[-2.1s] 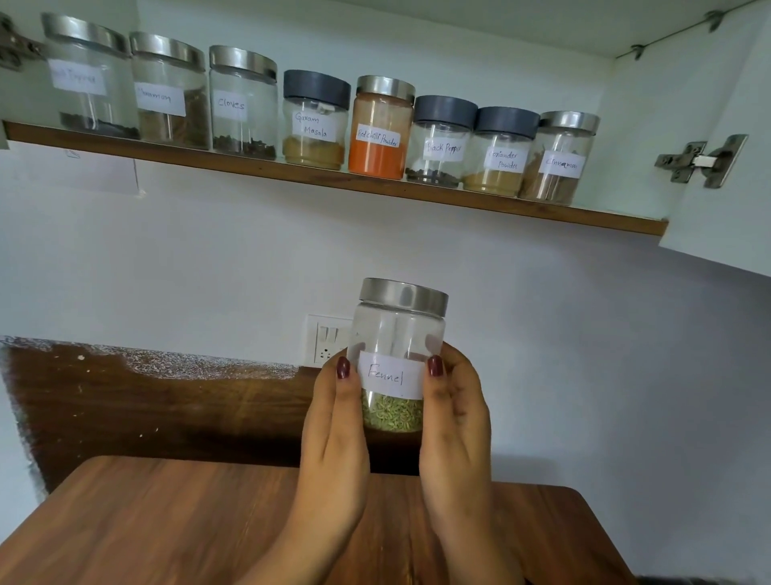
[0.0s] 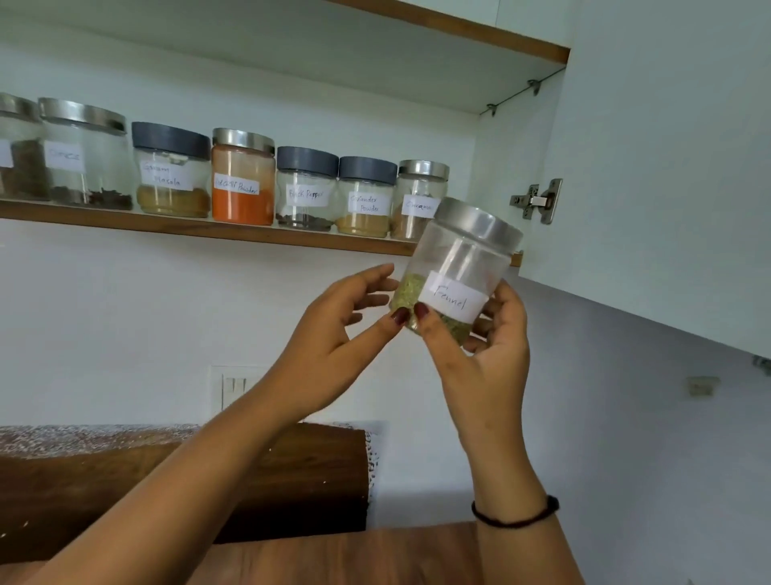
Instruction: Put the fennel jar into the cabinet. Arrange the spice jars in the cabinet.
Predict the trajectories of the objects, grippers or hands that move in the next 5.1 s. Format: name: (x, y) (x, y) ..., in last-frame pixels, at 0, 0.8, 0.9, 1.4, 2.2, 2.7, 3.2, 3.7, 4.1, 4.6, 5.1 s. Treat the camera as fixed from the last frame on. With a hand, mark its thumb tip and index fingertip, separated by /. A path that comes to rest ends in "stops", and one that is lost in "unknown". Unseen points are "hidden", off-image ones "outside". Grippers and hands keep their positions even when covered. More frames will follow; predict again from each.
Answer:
fennel jar with steel lid: (455, 270) (479, 214) (477, 216) (478, 211) (470, 207) stops
cinnamon jar with steel lid: (18, 148) (18, 148) (18, 148) (18, 148) (18, 148) (18, 148) (18, 148) (18, 148) (10, 150) (43, 155) (64, 159)
left hand: (403, 307)/(400, 259) (469, 274)/(453, 204) (471, 279)/(456, 212) (465, 282)/(453, 224) (459, 273)/(448, 233) (311, 228)/(313, 213) outside/(18, 108) outside outside outside outside
right hand: (418, 311)/(483, 269) (460, 239)/(511, 202) (460, 236)/(511, 202) (465, 232)/(507, 202) (475, 239)/(492, 232) (367, 199)/(368, 210) (105, 134)/(116, 157) outside outside (24, 99)/(15, 97) (38, 109)/(38, 105)

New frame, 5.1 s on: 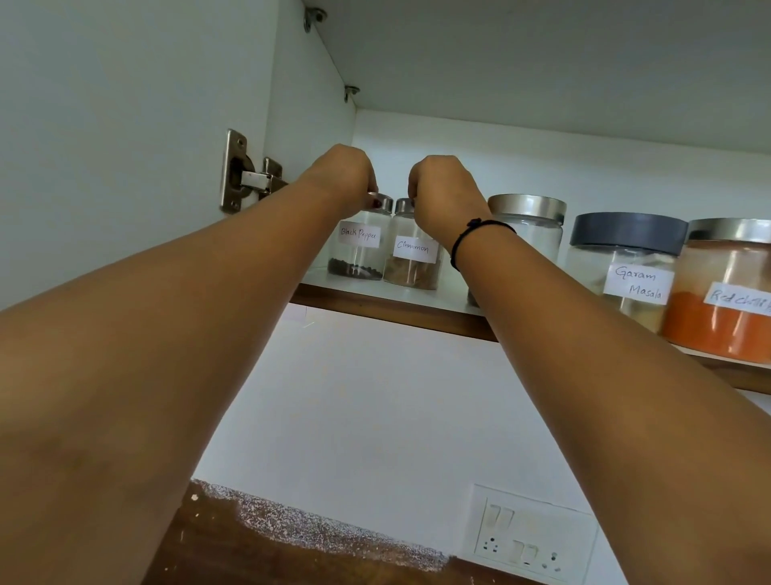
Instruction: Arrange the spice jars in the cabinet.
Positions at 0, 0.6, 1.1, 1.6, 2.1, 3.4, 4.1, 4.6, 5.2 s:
black pepper jar with steel lid: (360, 238) (363, 241) (368, 247) (366, 247) (408, 227) stops
cloves jar with steel lid: (525, 232) (525, 232) (525, 232) (525, 232) (525, 232) (523, 267) (510, 258) (496, 256) (482, 257)
garam masala jar with grey lid: (624, 270) (624, 270) (624, 270) (624, 270) (624, 270) (609, 276) (575, 273) (554, 270) (536, 268)
left hand: (376, 199)/(372, 192) (372, 200)/(367, 211) (364, 217)/(370, 185) (372, 218)/(375, 184) (393, 181)/(405, 173) (571, 204)/(518, 204) (518, 207)/(514, 198) (504, 214)/(499, 206) (489, 219)/(485, 212)
right hand: (424, 196)/(418, 192) (424, 204)/(412, 198) (429, 224)/(424, 230) (429, 224)/(421, 235) (436, 171)/(423, 166) (623, 210)/(620, 220) (605, 223)/(593, 218) (582, 226)/(567, 222) (559, 239)/(547, 229)

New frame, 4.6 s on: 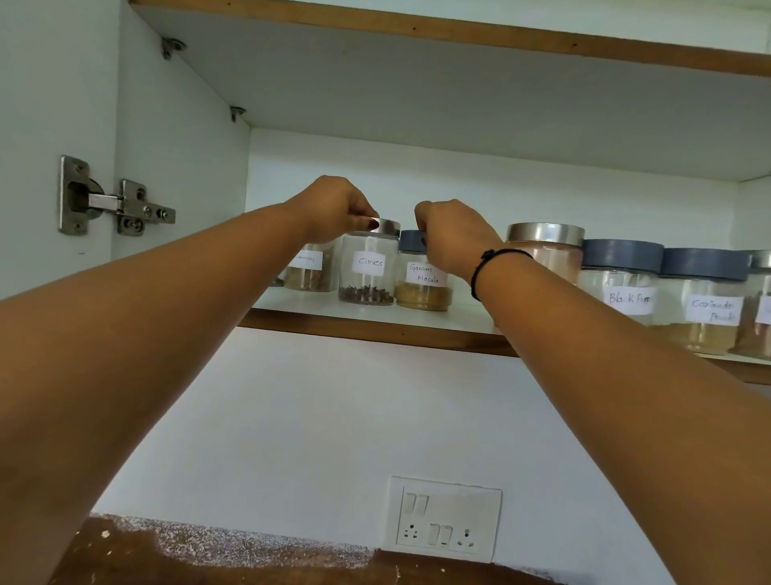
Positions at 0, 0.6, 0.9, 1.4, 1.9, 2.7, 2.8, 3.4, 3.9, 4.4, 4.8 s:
cloves jar with steel lid: (369, 262) (366, 262) (366, 262) (365, 261) (365, 262) (374, 242) stops
garam masala jar with grey lid: (424, 271) (416, 270) (414, 269) (412, 268) (412, 268) (412, 286) stops
red chilli powder jar with steel lid: (545, 251) (545, 251) (545, 251) (545, 251) (545, 251) (545, 251) (545, 251) (534, 282) (508, 279) (483, 276) (476, 276)
black pepper jar with grey lid: (619, 283) (619, 283) (619, 283) (619, 283) (619, 283) (619, 283) (619, 283) (608, 290) (568, 288) (532, 283) (518, 282)
left hand: (373, 223)/(373, 216) (370, 229)/(370, 222) (368, 230)/(367, 224) (364, 230)/(369, 215) (365, 231)/(369, 222) (535, 212)/(546, 194) (572, 230)/(570, 213) (548, 245)/(548, 217) (519, 248)/(519, 226) (493, 251)/(493, 234) (483, 253)/(483, 238)
right hand: (440, 232)/(429, 229) (429, 243)/(421, 236) (427, 247)/(418, 236) (423, 249)/(413, 239) (423, 253)/(413, 240) (580, 168)/(576, 174) (610, 189)/(616, 203) (633, 235)/(605, 238) (595, 243)/(570, 241) (555, 244)/(535, 242) (541, 251)/(525, 250)

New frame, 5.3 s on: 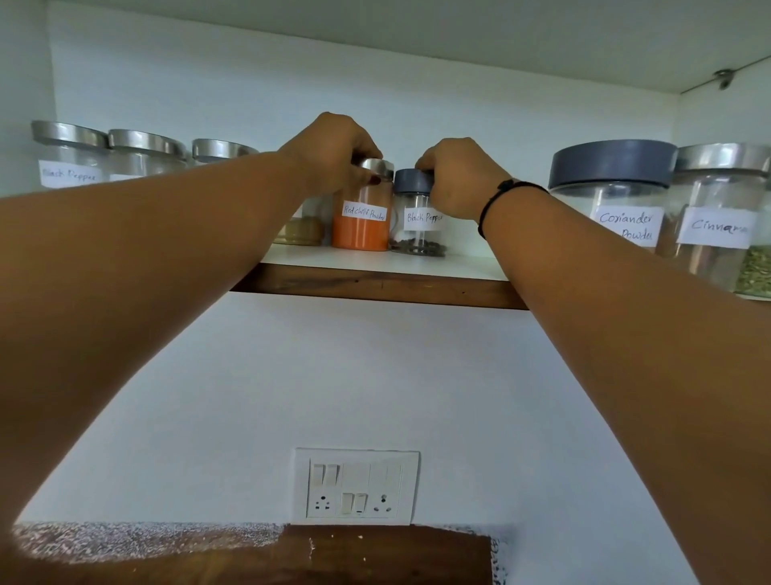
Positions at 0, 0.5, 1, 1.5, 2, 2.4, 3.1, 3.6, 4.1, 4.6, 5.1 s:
red chilli powder jar with steel lid: (363, 207) (445, 172) stops
black pepper jar with grey lid: (419, 213) (441, 229) stops
coriander powder jar with grey lid: (611, 203) (611, 203) (611, 203) (611, 203) (651, 214) (660, 213) (674, 217) (644, 213) (614, 212) (578, 211) (544, 217)
cinnamon jar with steel lid: (713, 217) (713, 217) (713, 217) (713, 217) (713, 217) (724, 221) (712, 222) (694, 219) (659, 219) (616, 219) (581, 221)
left hand: (372, 172)/(376, 158) (386, 148)/(388, 114) (537, 136)/(525, 106) (676, 130)/(661, 97) (660, 150)/(645, 142) (665, 158)/(635, 149) (645, 169)/(623, 157) (603, 169)/(584, 158) (569, 175)/(555, 166) (536, 180)/(528, 173) (513, 187)/(507, 182)
right hand: (443, 188)/(431, 185) (442, 178)/(438, 136) (564, 74)/(541, 43) outside/(737, 105) outside/(752, 126) outside/(746, 151) (740, 146)/(713, 167) (716, 139)/(689, 166) (675, 148)/(651, 174) (627, 159)/(613, 182) (596, 171)/(581, 190)

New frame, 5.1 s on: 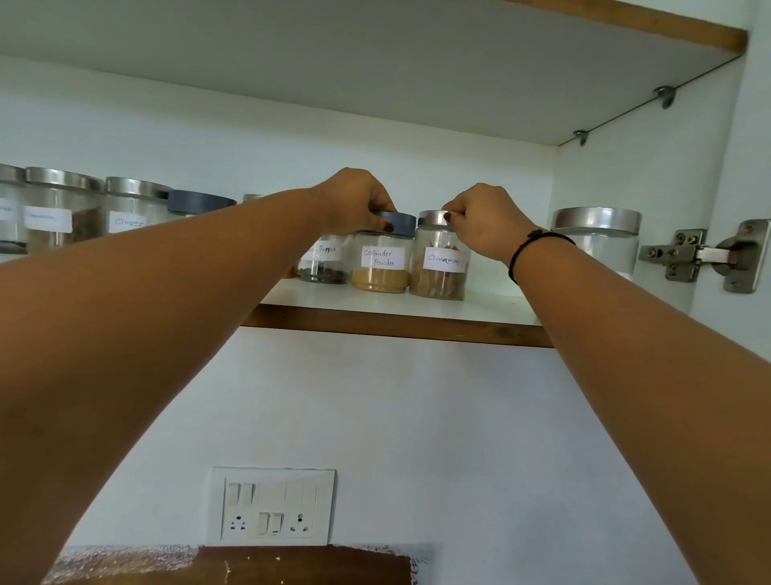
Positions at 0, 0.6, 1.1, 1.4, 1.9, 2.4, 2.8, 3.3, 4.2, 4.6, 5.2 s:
fennel jar with steel lid: (596, 246) (596, 246) (596, 246) (596, 246) (596, 246) (596, 246) (596, 246) (596, 246) (556, 268) (534, 267) (503, 263)
coriander powder jar with grey lid: (383, 253) (378, 257) (376, 258) (376, 257) (375, 258) (388, 236) stops
left hand: (388, 225)/(389, 219) (384, 224)/(390, 217) (382, 222)/(388, 209) (377, 214)/(386, 209) (381, 215)/(390, 207) (396, 208)/(404, 195) (403, 214)/(413, 194) (595, 214)/(594, 173) (569, 230)/(562, 211) (546, 232)/(539, 215) (508, 237)/(504, 222)
right hand: (461, 212)/(454, 227) (447, 216)/(437, 217) (455, 223)/(444, 222) (448, 225)/(449, 233) (436, 235)/(445, 237) (438, 228)/(448, 226) (470, 180)/(460, 180) (643, 169)/(618, 166) (589, 198)/(580, 211) (563, 203)/(555, 211) (530, 212)/(524, 222)

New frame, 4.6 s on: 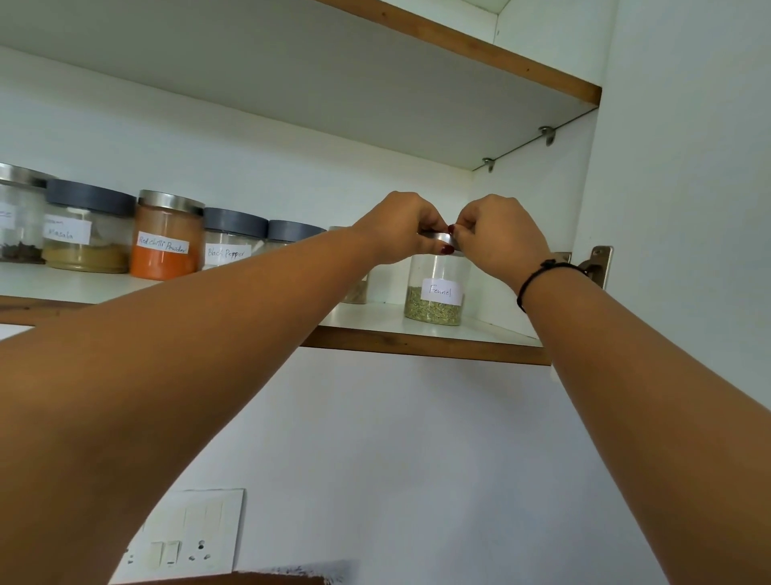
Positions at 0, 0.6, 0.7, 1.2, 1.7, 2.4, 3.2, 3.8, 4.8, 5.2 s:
fennel jar with steel lid: (436, 280) (412, 276) (409, 276) (404, 276) (403, 275) (399, 275) stops
left hand: (447, 248)/(443, 232) (418, 251)/(416, 236) (415, 251)/(412, 238) (408, 251)/(409, 240) (398, 240)/(401, 230) (390, 242)/(393, 237) (372, 239)/(387, 242) (392, 230)/(399, 212) (329, 149)/(335, 118) outside
right hand: (462, 222)/(457, 229) (438, 228)/(433, 238) (433, 229)/(429, 237) (429, 237)/(420, 239) (437, 257)/(421, 243) (429, 269)/(417, 242) (431, 276)/(411, 236) (429, 259)/(424, 236) (357, 220)/(367, 149) (29, 107)/outside

